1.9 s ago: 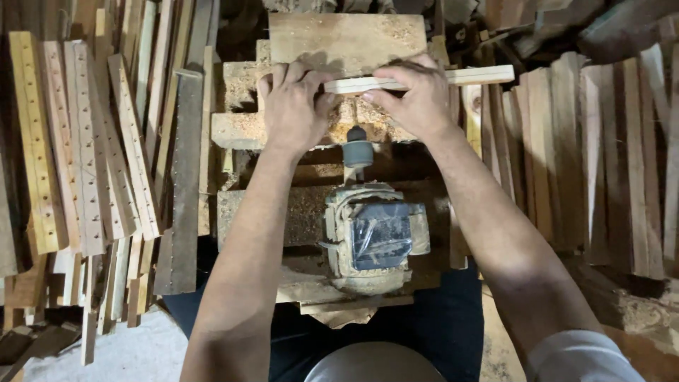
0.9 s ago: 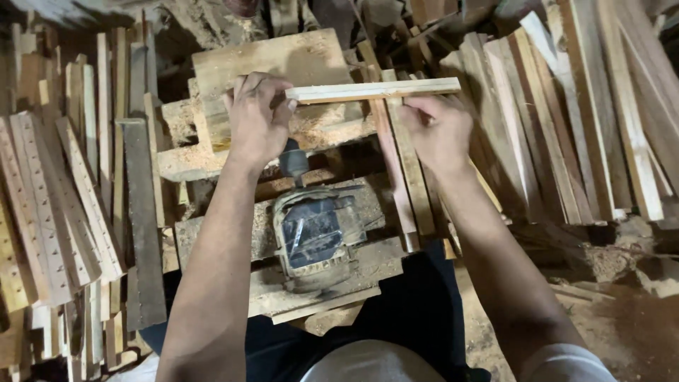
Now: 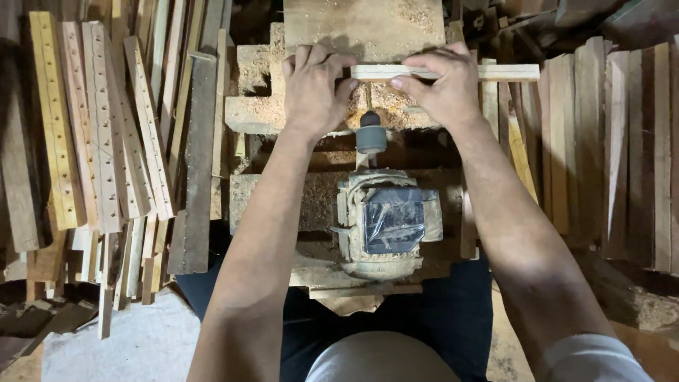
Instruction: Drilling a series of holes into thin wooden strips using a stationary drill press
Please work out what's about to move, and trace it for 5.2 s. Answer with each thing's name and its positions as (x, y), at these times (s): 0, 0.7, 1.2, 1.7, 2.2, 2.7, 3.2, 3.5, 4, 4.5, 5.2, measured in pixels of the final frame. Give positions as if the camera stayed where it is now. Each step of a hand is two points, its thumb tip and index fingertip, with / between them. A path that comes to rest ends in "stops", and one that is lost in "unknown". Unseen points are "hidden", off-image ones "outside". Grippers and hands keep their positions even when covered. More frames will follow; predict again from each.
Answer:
pale wooden strip with pencil line and orange edge: (443, 72) (446, 74) (446, 75) (446, 78) (430, 72) (428, 73) (429, 75) (428, 78) (409, 72) stops
left hand: (356, 84)/(353, 65) (358, 85)/(354, 67) (357, 85)/(354, 68) (356, 90)/(354, 73) (355, 83)/(349, 66) (351, 83)/(348, 68) (350, 86)/(347, 67) (351, 90)/(347, 73) (342, 83)/(342, 64) (341, 87)/(334, 67) (333, 97)/(335, 70)
right hand: (396, 85)/(407, 61) (397, 84)/(408, 62) (398, 85)/(410, 64) (398, 89)/(410, 67) (384, 82)/(395, 59) (381, 85)/(393, 63) (381, 85)/(393, 65) (381, 90)/(393, 69) (401, 82)/(413, 60) stops

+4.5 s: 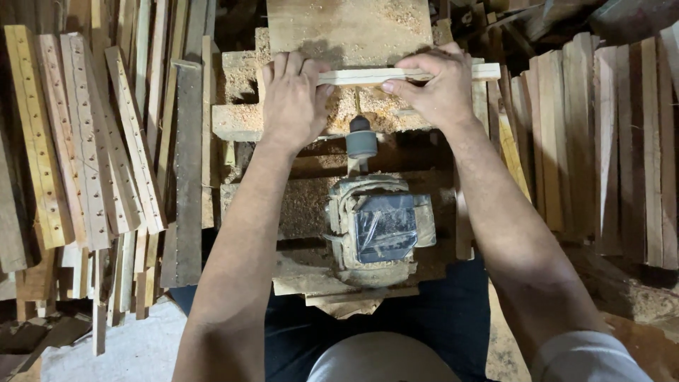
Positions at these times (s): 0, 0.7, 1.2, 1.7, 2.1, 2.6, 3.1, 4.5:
pale wooden strip with pencil line and orange edge: (396, 74) (396, 78) (384, 72) (380, 75) (381, 77) (370, 71) (367, 75) (359, 75)
left hand: (328, 91)/(321, 71) (321, 102)/(322, 74) (339, 86)/(331, 63) (331, 91)/(324, 70) (330, 94)/(325, 72) (328, 84)/(314, 70) (340, 86)/(331, 70) (330, 90)/(324, 68)

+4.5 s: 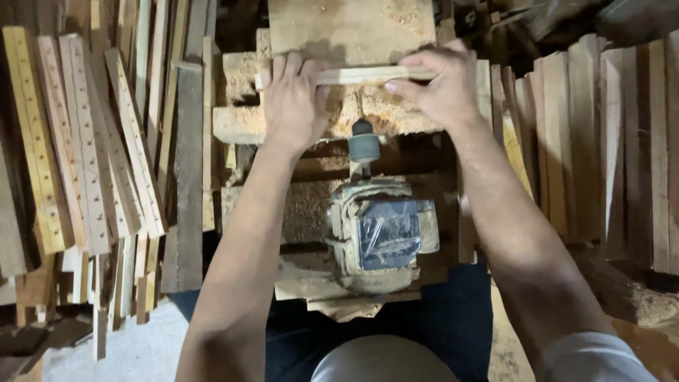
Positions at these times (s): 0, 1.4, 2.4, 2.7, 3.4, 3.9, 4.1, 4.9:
pale wooden strip with pencil line and orange edge: (360, 75) (353, 81) (336, 81) (335, 82) (318, 78) (319, 79) (318, 79) (317, 86)
right hand: (391, 83)/(402, 60) (384, 90)/(397, 69) (379, 89)/(389, 70) (379, 91)/(391, 70) (377, 89)/(384, 64) (376, 89)/(384, 66) (376, 89)/(384, 68) (377, 95)/(385, 73)

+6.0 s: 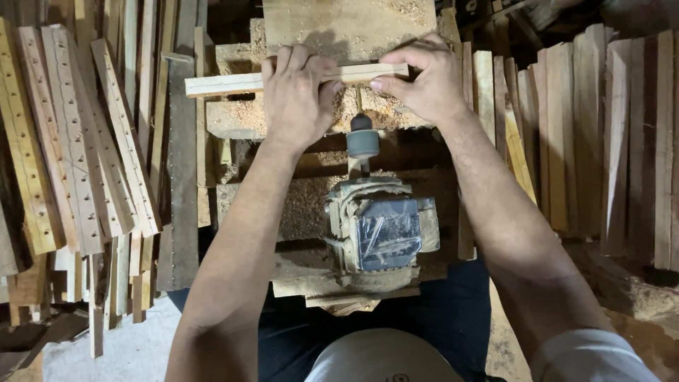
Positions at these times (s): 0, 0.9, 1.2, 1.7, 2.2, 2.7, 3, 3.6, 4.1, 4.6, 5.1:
pale wooden strip with pencil line and orange edge: (298, 79) (282, 77) (279, 79) (279, 82) (273, 82) (263, 81) (261, 82) (261, 86) (284, 63) outside (434, 72)
left hand: (339, 85)/(332, 72) (342, 78)/(336, 66) (335, 85)/(329, 67) (336, 87)/(329, 70) (331, 83)/(318, 74) (337, 87)/(329, 68) (335, 86)/(328, 68) (335, 91)/(331, 74) (329, 66)/(319, 56) (361, 52)/(350, 30) (337, 79)/(333, 68)
right hand: (375, 85)/(383, 60) (377, 82)/(380, 58) (374, 86)/(380, 59) (373, 88)/(379, 63) (376, 83)/(374, 60) (370, 85)/(369, 61) (367, 86)/(369, 63) (369, 91)/(371, 65) (388, 62)/(385, 37) outside (378, 87)/(381, 58)

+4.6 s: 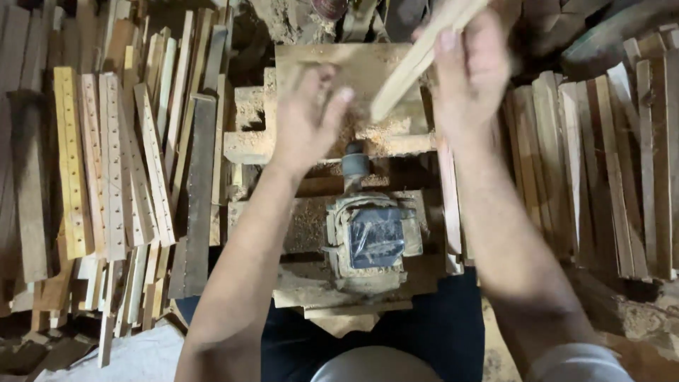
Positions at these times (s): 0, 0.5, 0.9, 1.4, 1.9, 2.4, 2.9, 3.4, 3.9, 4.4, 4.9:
pale wooden strip with pencil line and orange edge: (433, 45) (414, 109) (422, 106) (423, 108) (423, 111) (412, 109) (411, 113) (397, 108) (396, 110) (387, 110) (381, 110)
left hand: (348, 91)/(342, 76) (334, 115)/(331, 106) (344, 116)/(342, 105) (340, 119)/(337, 108) (338, 124)/(342, 112) (342, 118)/(329, 109) (338, 123)/(334, 110) (330, 121)/(320, 108) (324, 121)/(318, 111) (342, 114)/(339, 108) (340, 118)/(332, 107)
right hand: (448, 31)/(440, 15) (368, 121)/(370, 98) (375, 116)/(389, 101) (376, 118)/(392, 102) (376, 121)/(391, 105) (363, 119)/(378, 104) (361, 124)/(378, 107) (376, 118)/(392, 101) (374, 117)/(391, 105) (364, 119)/(382, 102) (362, 120)/(375, 102)

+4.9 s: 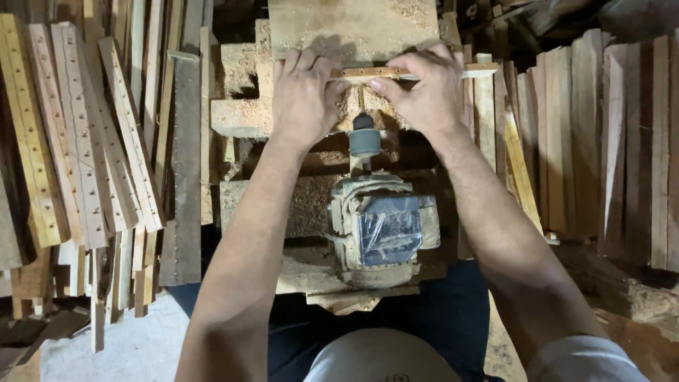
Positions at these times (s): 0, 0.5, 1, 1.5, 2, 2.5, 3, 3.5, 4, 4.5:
pale wooden strip with pencil line and orange edge: (394, 73) (391, 77) (383, 73) (376, 75) (359, 74) (354, 76) (353, 78) (337, 75) (336, 79) (326, 72)
left hand: (345, 82)/(336, 69) (342, 84)/(336, 73) (346, 81)/(328, 71) (339, 83)/(330, 74) (346, 76)/(334, 68) (344, 82)/(331, 73) (340, 86)/(331, 75) (344, 78)/(330, 66) (341, 83)/(333, 71) (345, 73)/(320, 72)
right hand: (370, 86)/(387, 64) (370, 89)/(387, 66) (392, 82)/(413, 63) (393, 83)/(413, 65) (376, 81)/(397, 61) (372, 84)/(395, 62) (373, 88)/(393, 67) (382, 82)/(396, 65) (382, 84)/(397, 68) (384, 78)/(394, 62)

